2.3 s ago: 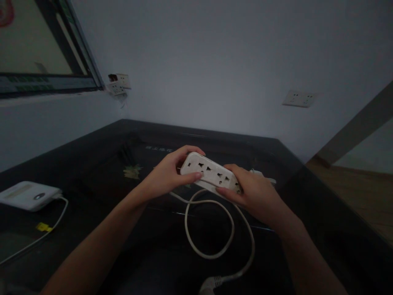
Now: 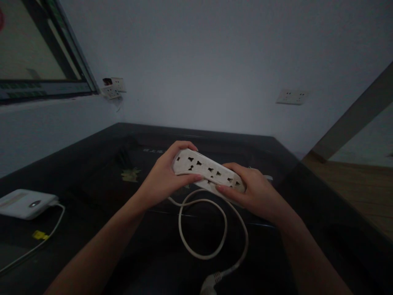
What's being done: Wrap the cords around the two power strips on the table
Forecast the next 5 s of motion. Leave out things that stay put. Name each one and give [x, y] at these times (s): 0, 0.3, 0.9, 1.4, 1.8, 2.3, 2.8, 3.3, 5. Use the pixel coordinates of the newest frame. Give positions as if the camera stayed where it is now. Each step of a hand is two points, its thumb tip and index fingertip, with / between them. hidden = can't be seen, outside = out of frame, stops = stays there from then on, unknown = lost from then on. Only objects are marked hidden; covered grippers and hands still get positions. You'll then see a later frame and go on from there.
white power strip with cord: [214, 175] [214, 176] [215, 178] [216, 179] [235, 164] [232, 169] [215, 200] [213, 202] [225, 176]
left hand: [202, 176]/[195, 152] [205, 180]/[199, 153] [209, 181]/[203, 157] [209, 181]/[206, 156] [197, 162]/[200, 161] [193, 166]/[197, 166] [185, 179]/[172, 187] [188, 197]/[158, 201] [201, 181]/[194, 197]
right hand: [216, 185]/[217, 173] [215, 186]/[217, 178] [212, 184]/[215, 176] [213, 184]/[217, 178] [232, 166]/[237, 171] [231, 170]/[237, 176] [216, 206]/[225, 195] [217, 209]/[223, 193] [228, 166]/[223, 181]

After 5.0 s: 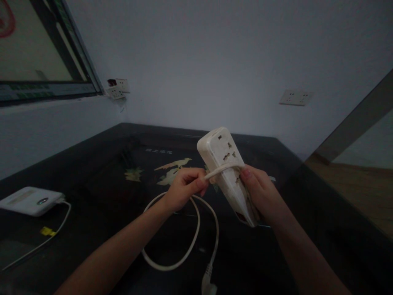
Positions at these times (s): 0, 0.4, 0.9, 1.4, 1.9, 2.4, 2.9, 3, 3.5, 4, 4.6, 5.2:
white power strip with cord: [229, 175] [230, 177] [226, 192] [198, 229] [197, 230] [203, 206] [214, 180] [219, 173] [236, 166] [238, 170] [232, 185] [230, 202]
left hand: [207, 180]/[198, 195] [201, 193]/[194, 206] unknown
right hand: [233, 166]/[227, 181] [238, 167]/[228, 187] [232, 183]/[212, 201] [202, 221]/[194, 232] [189, 235]/[210, 226] [196, 212]/[215, 206] [209, 179]/[222, 180] [216, 174]/[227, 177] [236, 165]/[237, 172] [238, 164]/[232, 173] [236, 167]/[217, 176] [225, 175]/[199, 197]

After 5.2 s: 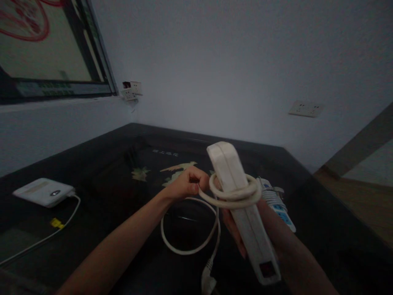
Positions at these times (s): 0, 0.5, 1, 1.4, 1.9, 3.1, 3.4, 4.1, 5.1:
white power strip with cord: [243, 211] [207, 251] [198, 247] [210, 212] [231, 184] [246, 182] [240, 180] [229, 179] [250, 193]
right hand: [238, 183]/[209, 203] [208, 255]/[196, 253] [191, 253]/[207, 242] [208, 213]/[224, 210] [227, 185]/[242, 187] [243, 192]/[239, 184] [241, 182]/[231, 176] [234, 185]/[224, 177] [277, 198]/[235, 202]

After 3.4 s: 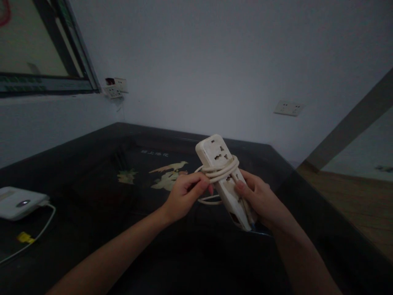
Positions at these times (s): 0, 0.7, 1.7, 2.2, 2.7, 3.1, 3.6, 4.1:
white power strip with cord: [226, 179] [215, 178] [234, 191] [199, 244] [205, 241] [205, 232] [220, 219] [245, 211]
left hand: [209, 179]/[209, 194] [195, 163]/[196, 176] [184, 172]/[180, 185] unknown
right hand: [227, 180]/[219, 175] [219, 184]/[211, 176] [257, 195]/[219, 201] [244, 291]/[200, 219] [217, 264]/[201, 236] [215, 250]/[205, 230] [235, 229]/[227, 219] [264, 219]/[252, 208]

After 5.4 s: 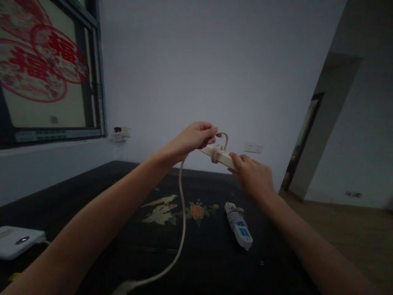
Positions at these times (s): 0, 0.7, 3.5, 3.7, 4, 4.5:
white power strip with cord: [222, 157] [223, 154] [187, 206] [186, 206] [192, 202] [198, 203]
left hand: [217, 131]/[216, 140] [212, 158]/[215, 168] unknown
right hand: [232, 168]/[231, 159] [229, 164]/[232, 157] [193, 221]/[186, 202] [195, 219]/[189, 202] [199, 213]/[197, 203] [208, 207]/[206, 200]

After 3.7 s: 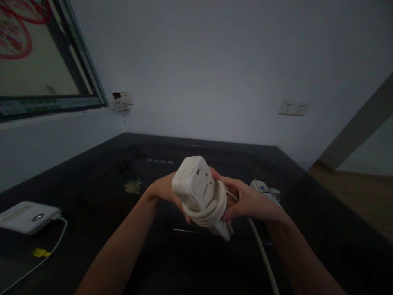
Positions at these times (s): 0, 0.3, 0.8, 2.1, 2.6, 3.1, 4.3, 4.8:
white power strip with cord: [205, 199] [214, 193] [221, 189] [249, 177] [240, 165] [185, 131] [245, 249] [237, 198]
right hand: [222, 223]/[209, 190] [225, 208]/[220, 191] [235, 194]/[233, 184] [239, 173]/[233, 168] [236, 171]/[231, 162] [235, 176]/[231, 184] [238, 193]/[248, 196] [234, 179]/[239, 186]

